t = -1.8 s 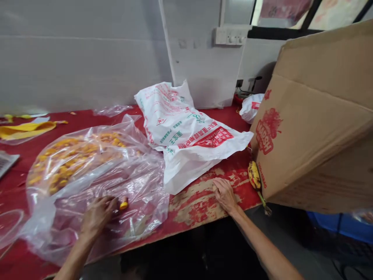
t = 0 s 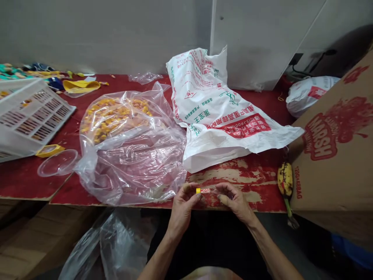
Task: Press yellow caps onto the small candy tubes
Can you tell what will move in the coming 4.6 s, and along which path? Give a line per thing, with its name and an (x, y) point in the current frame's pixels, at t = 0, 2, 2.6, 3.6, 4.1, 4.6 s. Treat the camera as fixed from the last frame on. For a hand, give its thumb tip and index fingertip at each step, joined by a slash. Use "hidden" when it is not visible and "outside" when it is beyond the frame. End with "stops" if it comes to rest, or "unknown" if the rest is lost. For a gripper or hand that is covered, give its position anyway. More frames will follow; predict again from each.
yellow cap with pink stem: (199, 191) hidden (160, 268) (148, 273) (156, 229) (145, 275)
clear candy tube: (214, 191) hidden hidden (181, 243) (182, 221) (174, 257)
left hand: (201, 193)/(196, 186) (185, 200)/(196, 210) (177, 203)/(196, 217) (155, 220)/(178, 226) (148, 213)/(168, 214) (158, 207)/(179, 215)

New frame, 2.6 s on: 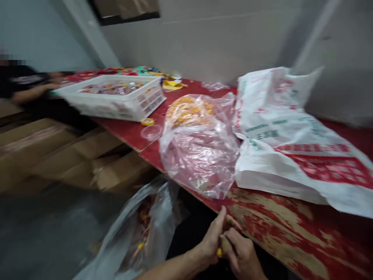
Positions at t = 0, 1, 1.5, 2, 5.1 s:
yellow cap with pink stem: (220, 253) (215, 243) (220, 217) (205, 249) hidden
clear candy tube: hidden (222, 244) (227, 224) (215, 251) hidden
left hand: (223, 204)/(239, 230) (200, 206)/(218, 225) (202, 197)/(215, 209) (210, 197)/(224, 216) unknown
right hand: (228, 241)/(224, 246) (217, 228)/(215, 227) (228, 214)/(224, 224) (216, 256)/(208, 248) unknown

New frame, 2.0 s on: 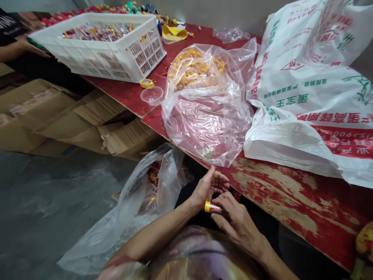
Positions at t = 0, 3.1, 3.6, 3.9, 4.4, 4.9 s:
yellow cap with pink stem: hidden hidden (204, 103) (219, 136) (252, 175) (258, 185)
clear candy tube: hidden hidden hidden hidden (284, 178) (273, 195)

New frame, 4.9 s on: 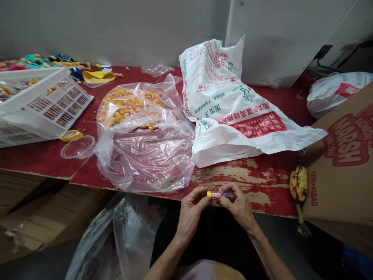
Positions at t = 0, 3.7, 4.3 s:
yellow cap with pink stem: hidden (169, 176) (210, 193)
left hand: (211, 198)/(209, 190) (172, 177)/(169, 174) (210, 196)/(206, 190)

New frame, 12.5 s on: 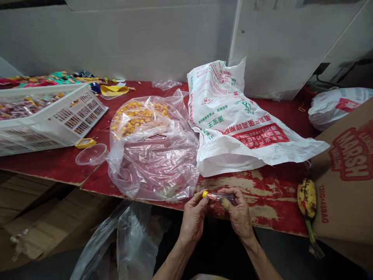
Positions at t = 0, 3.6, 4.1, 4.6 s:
yellow cap with pink stem: hidden (144, 145) (159, 206) (173, 211)
left hand: (210, 196)/(209, 192) (145, 144)/(146, 145) (156, 204)/(159, 199) (175, 214)/(175, 207)

